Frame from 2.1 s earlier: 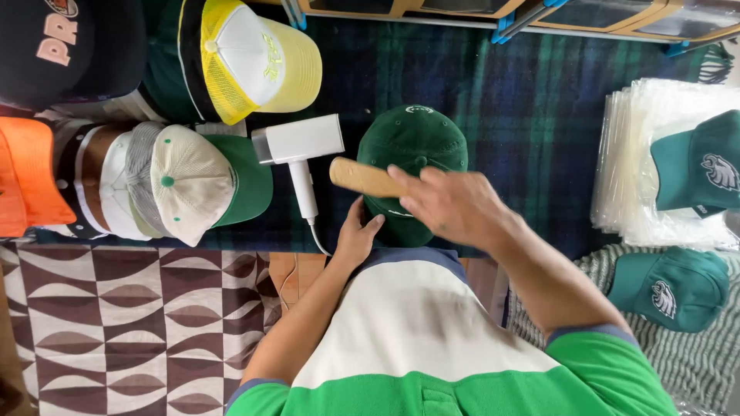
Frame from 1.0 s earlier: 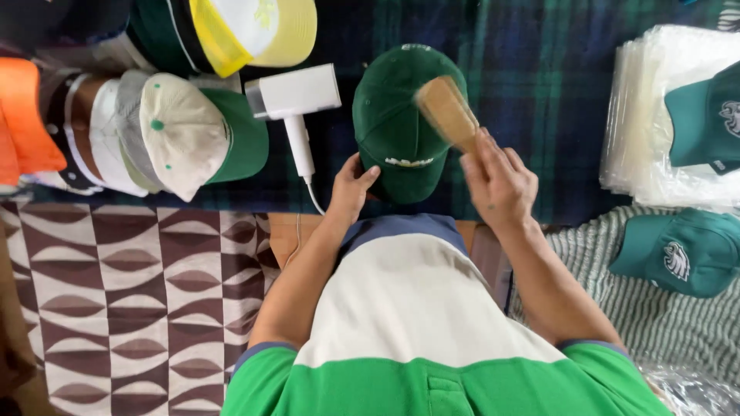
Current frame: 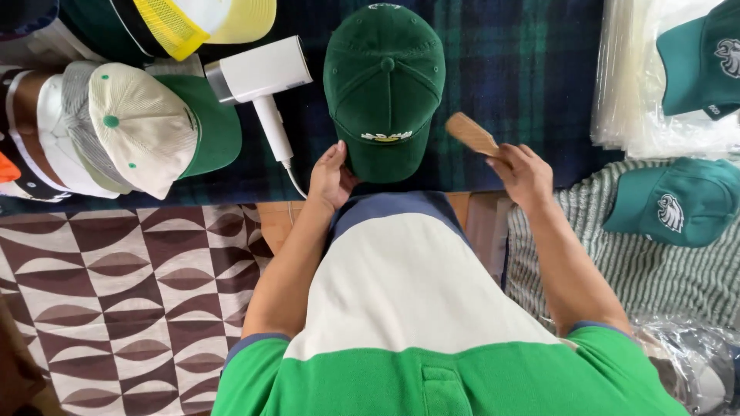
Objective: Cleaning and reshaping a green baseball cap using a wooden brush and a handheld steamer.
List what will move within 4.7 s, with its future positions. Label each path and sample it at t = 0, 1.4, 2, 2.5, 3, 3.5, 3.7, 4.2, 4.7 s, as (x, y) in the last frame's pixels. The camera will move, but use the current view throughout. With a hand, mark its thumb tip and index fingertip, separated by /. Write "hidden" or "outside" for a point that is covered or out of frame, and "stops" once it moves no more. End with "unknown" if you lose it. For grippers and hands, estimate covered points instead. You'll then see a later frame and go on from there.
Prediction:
wooden brush: (478, 138) (415, 151) (476, 94) (410, 140) (473, 109) (470, 72) (469, 102) (461, 106) (485, 132)
right hand: (488, 161)/(495, 150) (424, 170)/(439, 154) (473, 131)/(474, 130) (419, 158)/(436, 148) (472, 139)/(461, 147) (478, 113)/(471, 114) (473, 132)/(471, 135) (468, 150)/(462, 146) (487, 162)/(487, 165)

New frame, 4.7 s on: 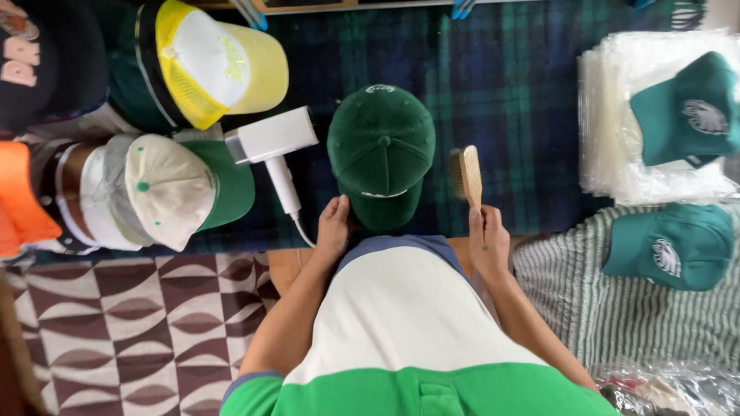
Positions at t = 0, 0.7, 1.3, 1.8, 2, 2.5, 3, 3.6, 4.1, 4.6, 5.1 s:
wooden brush: (471, 183) (437, 176) (446, 165) (431, 179) (444, 131) (428, 95) (358, 137) (420, 78) (441, 85) (418, 76) (350, 111)
left hand: (344, 198)/(351, 204) (342, 194)/(351, 200) (345, 194)/(353, 200) (346, 197)/(353, 203) (344, 197)/(353, 203) (346, 198)/(354, 205) (384, 177)/(381, 158) (394, 80)/(384, 80) (425, 82)/(402, 84) (396, 77)/(374, 87) (332, 133)/(325, 147)
right hand: (474, 210)/(476, 212) (457, 201)/(457, 196) (451, 186)/(449, 195) (447, 211)/(446, 213) (454, 158)/(447, 170) (449, 114)/(450, 135) (389, 176)/(388, 157) (391, 181)/(384, 181) (365, 174)/(361, 170) (370, 177)/(371, 175) (413, 104)/(407, 97)

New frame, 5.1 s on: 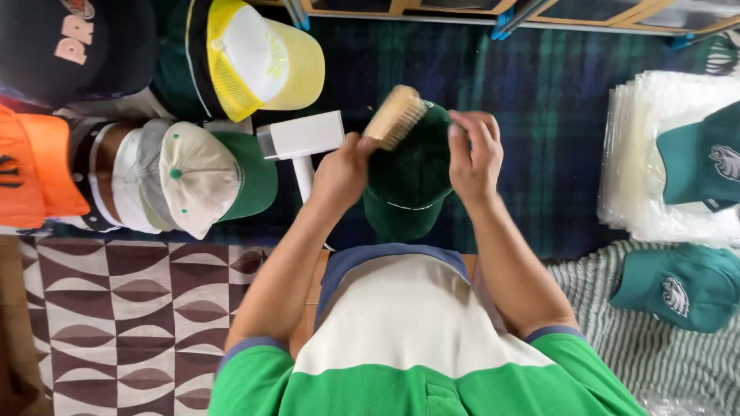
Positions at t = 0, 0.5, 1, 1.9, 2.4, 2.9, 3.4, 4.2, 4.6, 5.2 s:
wooden brush: (390, 122) (397, 152) (350, 168) (376, 93) (431, 99) (369, 195) (346, 197) (379, 225) (464, 232) (411, 237)
left hand: (370, 142)/(360, 155) (383, 180)/(375, 180) (338, 187)/(348, 205) (361, 104)/(342, 126) (412, 121)/(388, 131) (360, 219)/(360, 233) (359, 225)/(363, 234) (340, 191)/(364, 191) (373, 197)/(377, 199) (369, 196)/(374, 197)
right hand: (457, 124)/(452, 116) (430, 98)/(423, 95) (434, 98)/(431, 97) (469, 123)/(453, 117) (477, 117)/(473, 112) (431, 116)/(430, 99) (364, 255)/(371, 223) (399, 240)/(399, 233) (482, 248)/(480, 238) (429, 247)/(428, 236)

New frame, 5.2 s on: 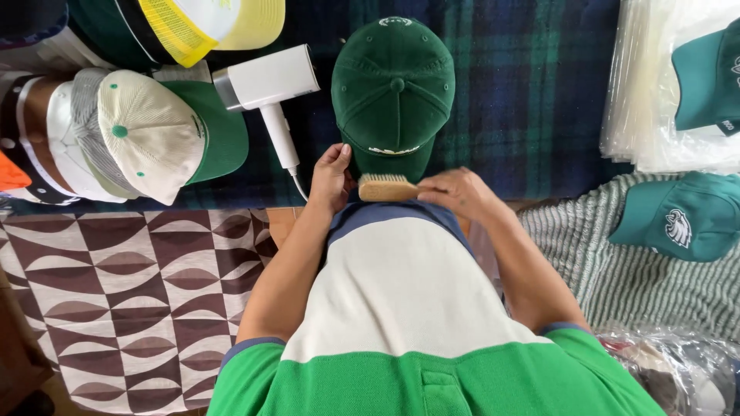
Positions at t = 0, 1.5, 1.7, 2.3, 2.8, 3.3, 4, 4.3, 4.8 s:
wooden brush: (395, 188) (506, 99) (439, 136) (516, 122) (472, 121) (454, 69) (441, 83) (507, 68) (364, 1)
left hand: (348, 147)/(354, 147) (347, 148)/(353, 147) (347, 147)/(353, 148) (345, 146)/(350, 147) (344, 152)/(352, 151) (346, 150)/(353, 152) (345, 149)/(352, 151) (331, 148)/(335, 150) (369, 62)/(367, 64)
right hand: (415, 197)/(414, 185) (506, 136)/(506, 133) (459, 161)/(462, 160) (508, 150)/(509, 149) (468, 146)/(450, 160) (463, 116)/(458, 113) (465, 120)/(458, 138) (498, 115)/(482, 125) (411, 127)/(415, 102)

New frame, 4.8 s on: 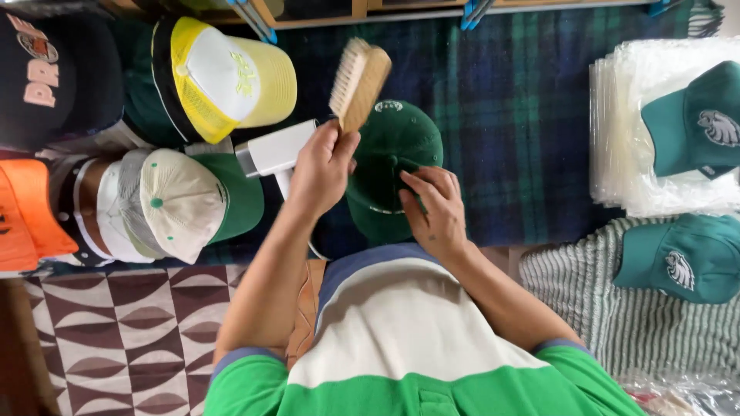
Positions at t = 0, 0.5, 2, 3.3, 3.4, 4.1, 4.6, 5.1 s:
wooden brush: (357, 92) (421, 84) (348, 144) (371, 201) (362, 214) (432, 225) (538, 181) (502, 161)
left hand: (363, 139)/(362, 139) (392, 90)/(384, 97) (333, 172)/(336, 187) (380, 226)/(382, 227) (369, 234)/(372, 227) (351, 197)/(356, 195) (354, 195)/(358, 194) (307, 180)/(284, 178)
right hand: (402, 189)/(403, 169) (410, 183)/(407, 178) (417, 126)/(415, 107) (395, 241)/(390, 215) (394, 241)/(390, 222) (443, 232)/(450, 230) (537, 199)/(538, 203) (475, 172)/(486, 159)

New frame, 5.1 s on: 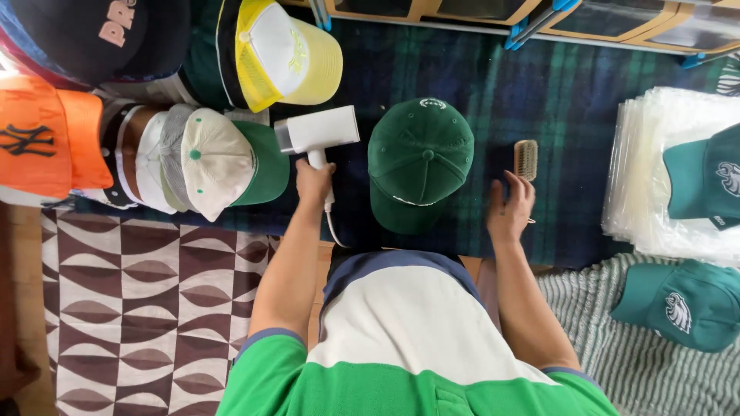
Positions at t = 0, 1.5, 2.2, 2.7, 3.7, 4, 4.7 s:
white handheld steamer: (317, 136) (473, 94) (481, 74) (470, 85) (339, 52) (425, 48) (359, 44)
left hand: (333, 164)/(311, 158) (418, 107)/(423, 95) (430, 86)/(430, 80) (413, 103)/(415, 94) (329, 106)/(315, 103) (380, 109)/(376, 99) (337, 106)/(325, 100)
right hand: (497, 183)/(510, 172) (422, 154)/(467, 117) (419, 161)/(468, 119) (422, 162)/(472, 116) (443, 149)/(471, 120) (463, 149)/(469, 126) (460, 139)/(467, 117)

